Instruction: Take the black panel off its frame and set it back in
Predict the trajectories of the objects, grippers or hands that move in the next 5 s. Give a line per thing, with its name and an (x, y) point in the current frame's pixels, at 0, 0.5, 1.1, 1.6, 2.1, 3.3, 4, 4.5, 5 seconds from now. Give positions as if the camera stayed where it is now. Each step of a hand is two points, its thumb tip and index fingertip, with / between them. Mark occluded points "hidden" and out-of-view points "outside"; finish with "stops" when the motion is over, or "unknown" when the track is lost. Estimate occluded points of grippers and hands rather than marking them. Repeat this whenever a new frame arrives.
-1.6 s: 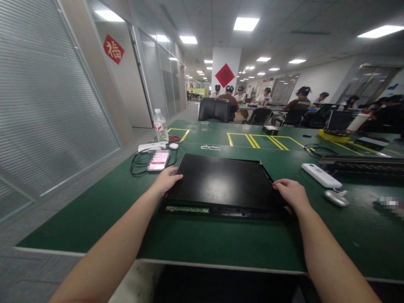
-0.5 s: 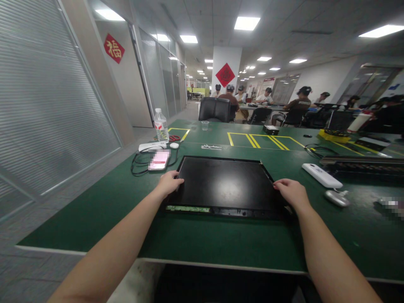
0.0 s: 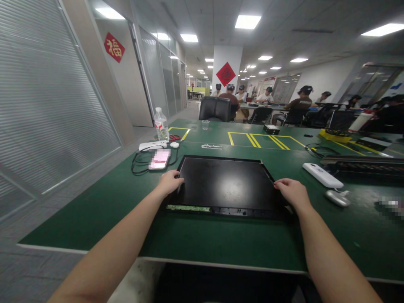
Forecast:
left hand: (184, 181)/(183, 178) (184, 181)/(183, 172) (193, 204)/(196, 198) (191, 204)/(196, 201) (190, 204)/(194, 203) (178, 179)/(173, 182) (175, 176)/(173, 182) (180, 169)/(171, 171) (180, 168)/(180, 171)

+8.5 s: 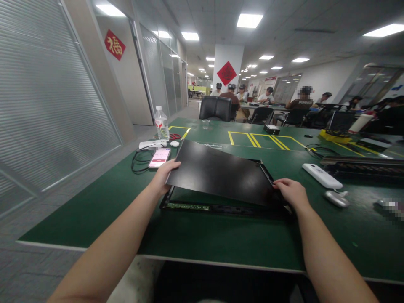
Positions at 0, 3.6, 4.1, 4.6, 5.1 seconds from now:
flat black panel: (220, 173) (306, 167) (306, 167) (292, 159) (249, 160)
left hand: (181, 162)/(185, 159) (186, 181)/(187, 177) (186, 180)/(187, 177) (185, 176)/(186, 173) (179, 159)/(181, 161)
right hand: (278, 185)/(274, 185) (299, 177)/(312, 176) (301, 176)/(312, 175) (310, 178)/(318, 173) (310, 179)/(304, 164)

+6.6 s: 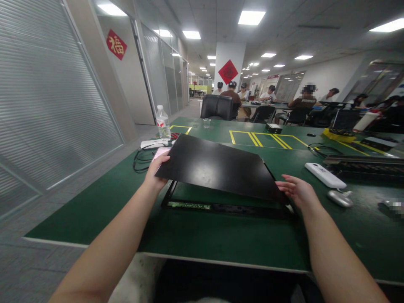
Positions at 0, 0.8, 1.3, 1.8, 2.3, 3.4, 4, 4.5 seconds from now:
flat black panel: (218, 167) (219, 166) (217, 166) (218, 169) (220, 171) (224, 174) stops
left hand: (171, 158)/(176, 149) (173, 159)/(177, 150) (172, 159)/(178, 148) (174, 162)/(176, 153) (176, 163)/(177, 155) (181, 167)/(182, 161) stops

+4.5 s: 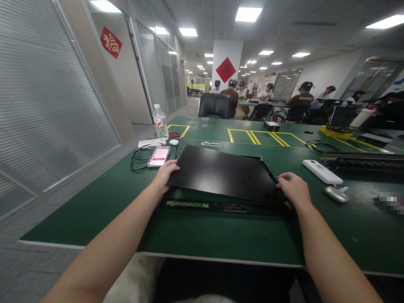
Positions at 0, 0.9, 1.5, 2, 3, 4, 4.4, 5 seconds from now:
left hand: (180, 169)/(180, 162) (180, 170)/(180, 164) (180, 170)/(180, 164) (180, 170)/(180, 164) (183, 165)/(182, 161) (185, 178)/(183, 173) (184, 178)/(182, 175) (184, 178)/(180, 175)

